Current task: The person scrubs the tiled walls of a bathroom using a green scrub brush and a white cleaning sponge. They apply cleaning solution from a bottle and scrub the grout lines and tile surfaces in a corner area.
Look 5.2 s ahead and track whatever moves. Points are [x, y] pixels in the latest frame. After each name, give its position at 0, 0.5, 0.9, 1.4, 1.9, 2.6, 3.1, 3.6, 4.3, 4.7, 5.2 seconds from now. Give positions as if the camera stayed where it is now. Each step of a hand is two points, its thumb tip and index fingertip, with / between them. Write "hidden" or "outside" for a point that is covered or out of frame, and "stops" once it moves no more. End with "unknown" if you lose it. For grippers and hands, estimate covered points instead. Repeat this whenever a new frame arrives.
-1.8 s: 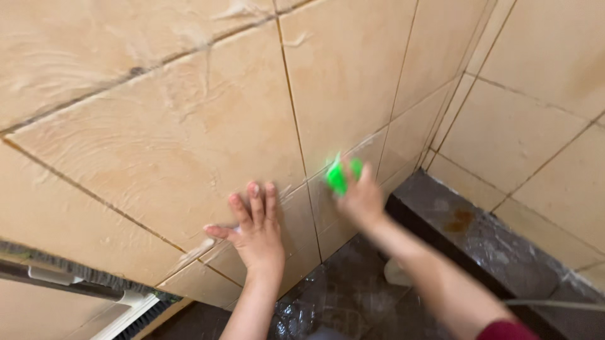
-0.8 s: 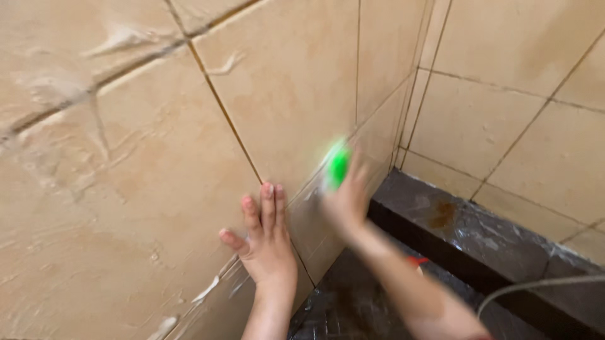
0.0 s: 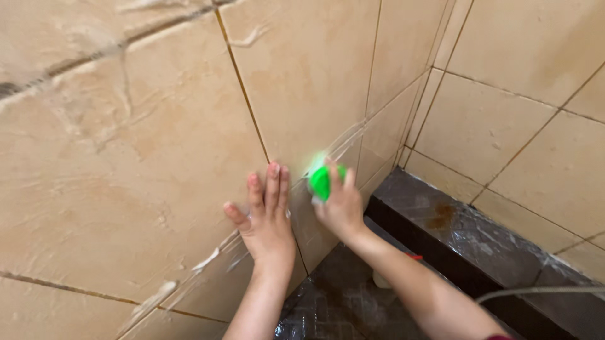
green scrub brush: [324, 181] [341, 156] [368, 134] [338, 224] [340, 226] [363, 91] outside [301, 57] outside outside outside
left hand: [286, 211]/[285, 169] [281, 210]/[283, 169] [286, 210]/[285, 170] [300, 217]/[291, 180] [328, 235]/[306, 215] [279, 167]/[255, 127] [272, 156]/[243, 113] [277, 158]/[233, 116] [278, 152]/[234, 109] [280, 139]/[230, 89] [282, 140]/[232, 88]
right hand: [317, 197]/[329, 155] [332, 164]/[355, 135] [357, 141]/[385, 115] [333, 219]/[333, 199] [345, 214]/[331, 210] [351, 88]/[401, 50] [346, 12]/outside [270, 81]/[286, 23] [272, 16]/outside outside outside

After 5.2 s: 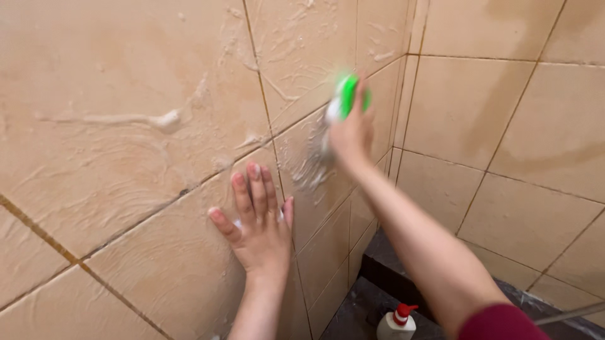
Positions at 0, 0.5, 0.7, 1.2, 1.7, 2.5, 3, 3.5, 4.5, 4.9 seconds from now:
green scrub brush: [346, 102] [355, 149] [354, 137] [352, 204] [316, 158] [290, 221] [280, 169] [294, 173] [214, 272] [275, 257]
left hand: [290, 200]/[260, 168] [289, 197]/[261, 164] [290, 199]/[264, 165] [289, 205]/[264, 172] [239, 211]/[232, 179] [236, 237]/[227, 206] [233, 238]/[223, 209] [244, 251]/[233, 221] [164, 284]/[150, 275] [233, 279]/[225, 271]
right hand: [333, 113]/[366, 77] [344, 135]/[372, 112] [345, 137]/[373, 110] [346, 179]/[368, 161] [303, 157]/[330, 130] [270, 226]/[286, 194] [263, 181]/[281, 146] [283, 171]/[312, 143] [198, 281]/[207, 263] [266, 259]/[294, 236]

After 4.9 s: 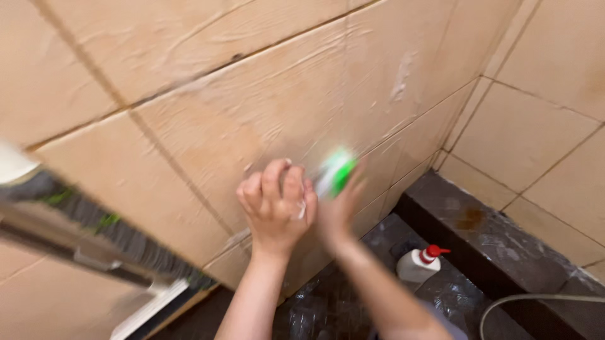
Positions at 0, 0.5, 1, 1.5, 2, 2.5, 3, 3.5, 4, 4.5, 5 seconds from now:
green scrub brush: [337, 174] [376, 182] [394, 173] [467, 83] [459, 150] [455, 174] [476, 151] [502, 82] [501, 29] [473, 107] [460, 105]
left hand: [305, 181]/[299, 170] [379, 184]/[373, 169] [398, 174]/[397, 159] [445, 129]/[446, 95] [466, 145]/[468, 125] [480, 201]/[449, 167] [421, 176]/[414, 172] [443, 137]/[438, 125] [436, 117]/[435, 102] [422, 98]/[428, 60] [419, 107]/[436, 63]
right hand: [326, 173]/[363, 156] [352, 189]/[359, 171] [383, 174]/[421, 161] [433, 98]/[494, 57] [457, 137]/[479, 121] [473, 159]/[445, 161] [501, 138]/[484, 134] [489, 84]/[557, 76] [473, 38]/[545, 0] [483, 86]/[502, 76] [450, 115]/[509, 73]

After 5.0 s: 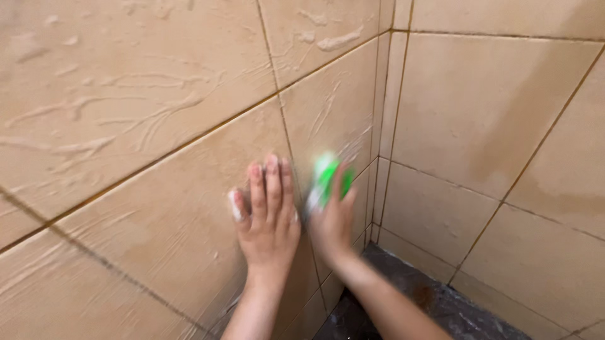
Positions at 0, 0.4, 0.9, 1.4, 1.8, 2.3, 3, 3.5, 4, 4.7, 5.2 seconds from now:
green scrub brush: [330, 181] [356, 175] [332, 223] [359, 192] [345, 209] [336, 186] [316, 19] [326, 79] [324, 160] [319, 101] [326, 166]
left hand: [280, 196]/[279, 161] [284, 211]/[284, 176] [300, 214]/[297, 178] [303, 219]/[300, 183] [342, 227]/[322, 207] [322, 212]/[323, 166] [304, 66]/[341, 18] [321, 114]/[347, 79] [332, 178]/[360, 146] [318, 126]/[349, 93] [334, 178]/[361, 151]
right hand: [329, 188]/[358, 153] [359, 169]/[396, 145] [335, 210]/[358, 196] [354, 191]/[380, 183] [348, 211]/[358, 201] [377, 213]/[354, 207] [363, 221]/[352, 221] [374, 195]/[368, 194] [413, 134]/[415, 100] [402, 141]/[406, 110] [410, 131]/[413, 99]

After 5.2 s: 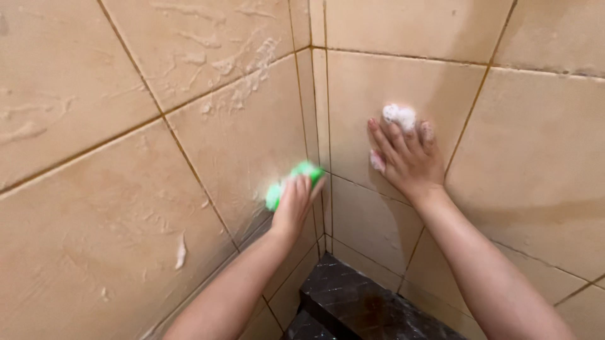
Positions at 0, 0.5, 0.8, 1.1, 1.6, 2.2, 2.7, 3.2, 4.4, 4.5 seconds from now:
green scrub brush: [294, 184] [305, 168] [305, 139] [289, 36] [300, 6] [309, 45] [316, 116] [324, 185] [307, 59] outside
left hand: [302, 196]/[329, 169] [305, 179]/[327, 149] [313, 162]/[332, 120] [284, 61]/[293, 10] [297, 13]/outside [320, 77]/[298, 45] [320, 137]/[314, 116] [330, 194]/[323, 170] [318, 82]/[304, 43] [309, 24]/outside

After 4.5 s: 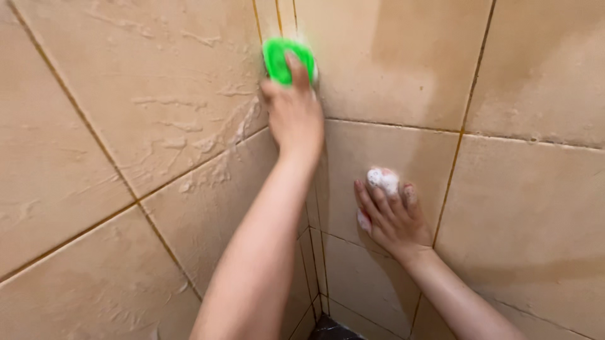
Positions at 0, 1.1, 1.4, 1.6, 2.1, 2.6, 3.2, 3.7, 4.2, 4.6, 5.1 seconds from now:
green scrub brush: [288, 64] [315, 261] [307, 227] [314, 257] [312, 269] [308, 249] [305, 257] [312, 301] [314, 290] [315, 301] [317, 289]
left hand: [302, 100]/[286, 70] [321, 276]/[315, 251] [327, 250]/[308, 231] [324, 270]/[312, 249] [325, 285]/[310, 259] [326, 272]/[306, 253] [315, 274]/[305, 253] [320, 312]/[307, 286] [324, 303]/[311, 277] [320, 315]/[313, 291] [323, 305]/[316, 281]
right hand: [361, 211]/[361, 181] [357, 206]/[355, 177] [357, 203]/[355, 172] [360, 203]/[363, 176] [349, 266]/[338, 241] [351, 267]/[340, 240] [347, 267]/[334, 242] [350, 273]/[336, 247] [348, 270]/[336, 244] [352, 269]/[338, 244] [356, 264]/[344, 239]

